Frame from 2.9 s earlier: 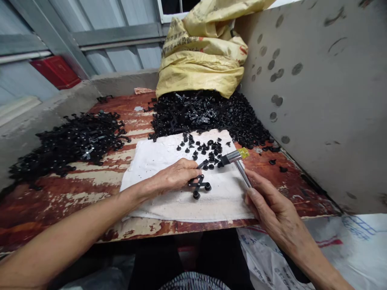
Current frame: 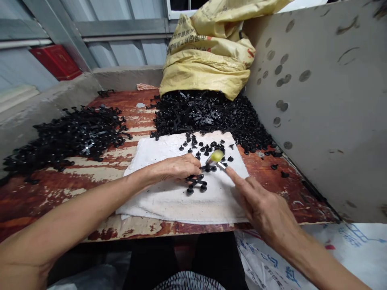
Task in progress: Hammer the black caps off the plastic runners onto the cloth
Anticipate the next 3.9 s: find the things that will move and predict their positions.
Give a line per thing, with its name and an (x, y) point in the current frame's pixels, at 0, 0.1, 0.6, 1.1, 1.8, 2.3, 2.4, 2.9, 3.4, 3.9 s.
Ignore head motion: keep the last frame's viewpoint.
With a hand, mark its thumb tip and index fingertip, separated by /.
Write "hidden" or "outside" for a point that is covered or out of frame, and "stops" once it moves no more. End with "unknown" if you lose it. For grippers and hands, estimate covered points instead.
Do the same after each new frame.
small hammer with yellow and black tips: (236, 179) (243, 179) (246, 186) (252, 195) (252, 196) (253, 194) (253, 194) (253, 194) (252, 194) (248, 181)
black X-shaped plastic runner: (197, 179) (197, 182) (195, 184) (216, 188) (203, 181) (205, 179) (205, 180) (205, 179) stops
left hand: (202, 177)/(193, 178) (201, 177)/(193, 178) (201, 180)/(193, 182) (200, 173)/(193, 185) (211, 176)/(207, 180) (218, 174)/(208, 178) (218, 175)/(208, 178) (217, 175)/(209, 178) (214, 175)/(207, 180) (211, 175)/(204, 181)
right hand: (250, 191)/(233, 163) (248, 190)/(232, 163) (240, 187)/(231, 172) (234, 187)/(237, 192) (243, 187)/(240, 190) (245, 187)/(240, 188) (245, 187)/(241, 188) (245, 188)/(241, 189) (245, 188)/(239, 189) (257, 189)/(242, 162)

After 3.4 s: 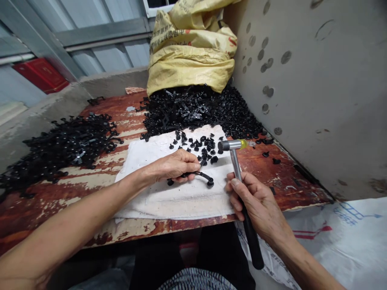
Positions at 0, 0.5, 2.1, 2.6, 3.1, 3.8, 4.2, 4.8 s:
small hammer with yellow and black tips: (240, 184) (233, 170) hidden hidden (236, 170) (240, 182) (219, 192) (217, 187)
black X-shaped plastic runner: hidden hidden hidden hidden (152, 108) (166, 152) (187, 179) (156, 169)
left hand: (202, 169)/(195, 175) (199, 169)/(192, 176) (93, 112)/(90, 113) (152, 123)/(145, 121) (153, 107)/(149, 101) (163, 130)/(163, 128) (183, 157)/(185, 159) (169, 158)/(167, 160)
right hand: (231, 178)/(228, 180) (243, 178)/(225, 152) unknown

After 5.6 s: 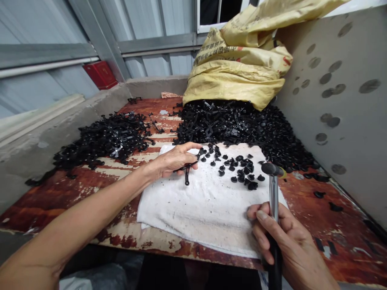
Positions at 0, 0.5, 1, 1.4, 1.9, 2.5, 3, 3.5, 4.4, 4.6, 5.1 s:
small hammer with yellow and black tips: (275, 216) (274, 217) (275, 217) (275, 219) (275, 219) (276, 219) (276, 218) (276, 219) (275, 217) (268, 220) (233, 161)
left hand: (197, 160)/(203, 149) (199, 164)/(204, 151) (195, 167)/(204, 154) (189, 161)/(195, 154) (198, 157)/(200, 154) (199, 157)/(196, 153) (199, 156)/(196, 153) (200, 157)/(196, 153) (198, 157)/(196, 155) stops
right hand: (257, 207)/(260, 215) (258, 207)/(261, 215) (258, 209)/(260, 216) (258, 211)/(260, 216) (258, 211)/(261, 215) (260, 212)/(263, 215) (260, 212)/(263, 215) (260, 212)/(263, 215) (262, 212)/(259, 211) (262, 210)/(252, 208) (234, 170)/(221, 148)

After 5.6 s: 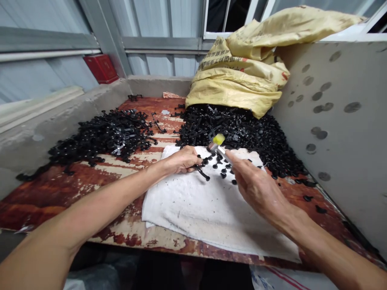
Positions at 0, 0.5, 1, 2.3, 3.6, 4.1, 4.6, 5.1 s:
small hammer with yellow and black tips: (232, 164) (243, 175) (242, 183) (291, 208) (261, 198) (260, 173) (249, 170) (266, 192)
black X-shaped plastic runner: (198, 168) (203, 183) (211, 182) (205, 164) stops
left hand: (201, 162)/(199, 162) (211, 176)/(211, 176) (214, 176)/(203, 168) (209, 161)/(202, 159) (209, 159)/(204, 156) (211, 160)/(207, 157) (210, 161)/(204, 158) (208, 159)/(206, 163)
right hand: (237, 172)/(224, 153) (226, 167)/(229, 171) (224, 174)/(230, 178) (283, 196)/(280, 203) (257, 198)/(248, 185) (255, 181)/(244, 153) (248, 180)/(234, 158) (264, 185)/(257, 168)

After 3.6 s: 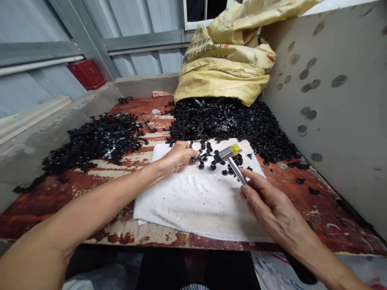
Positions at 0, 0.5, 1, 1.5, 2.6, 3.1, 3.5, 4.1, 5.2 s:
small hammer with yellow and black tips: (246, 186) (242, 161) (233, 159) (250, 180) (248, 188) (220, 156) (231, 152) (230, 171) (265, 199)
black X-shaped plastic runner: (195, 157) (194, 157) (194, 159) (195, 159) (192, 160) (191, 159) (191, 160) (203, 180) (204, 167)
left hand: (198, 154)/(191, 151) (200, 154)/(193, 152) (199, 155)/(191, 153) (195, 153)/(193, 157) (195, 153)/(190, 159) (194, 152)/(189, 157) (195, 154)/(189, 157) (210, 169)/(200, 178) (205, 163)/(198, 171)
right hand: (241, 186)/(234, 175) (239, 169)/(225, 143) (233, 170)/(218, 149) (245, 172)/(242, 157) (244, 180)/(242, 165) (229, 161)/(212, 143) (229, 157)/(216, 138) (213, 168)/(221, 173) (253, 182)/(257, 190)

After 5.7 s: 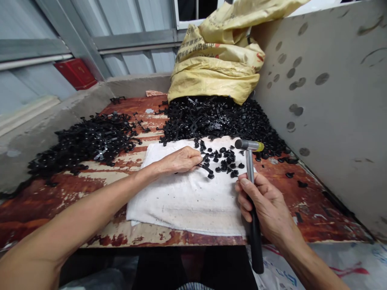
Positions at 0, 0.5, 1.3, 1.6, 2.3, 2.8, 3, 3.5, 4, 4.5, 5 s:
small hammer with yellow and black tips: (252, 188) (252, 189) (241, 180) (233, 166) (245, 164) (268, 184) (261, 179) (260, 181) (262, 183) stops
black X-shaped plastic runner: (200, 165) (199, 166) (199, 166) (199, 166) (197, 168) (131, 118) hidden hidden hidden hidden hidden
left hand: (203, 161)/(193, 168) (204, 162)/(193, 170) (201, 163)/(192, 166) (201, 163)/(193, 166) (201, 164)/(192, 169) (129, 109)/(129, 114) (159, 122)/(163, 123) (195, 156)/(198, 160) (205, 187)/(210, 171) (178, 178)/(187, 168) (179, 175)/(187, 170)
right hand: (240, 176)/(242, 181) (241, 177)/(242, 181) (234, 178)/(226, 173) (240, 175)/(224, 153) (242, 175)/(226, 152) (258, 171)/(262, 170) (251, 171)/(252, 165) (249, 171)/(250, 166) (250, 172)/(252, 167) (254, 173)/(256, 168) (251, 172)/(256, 168)

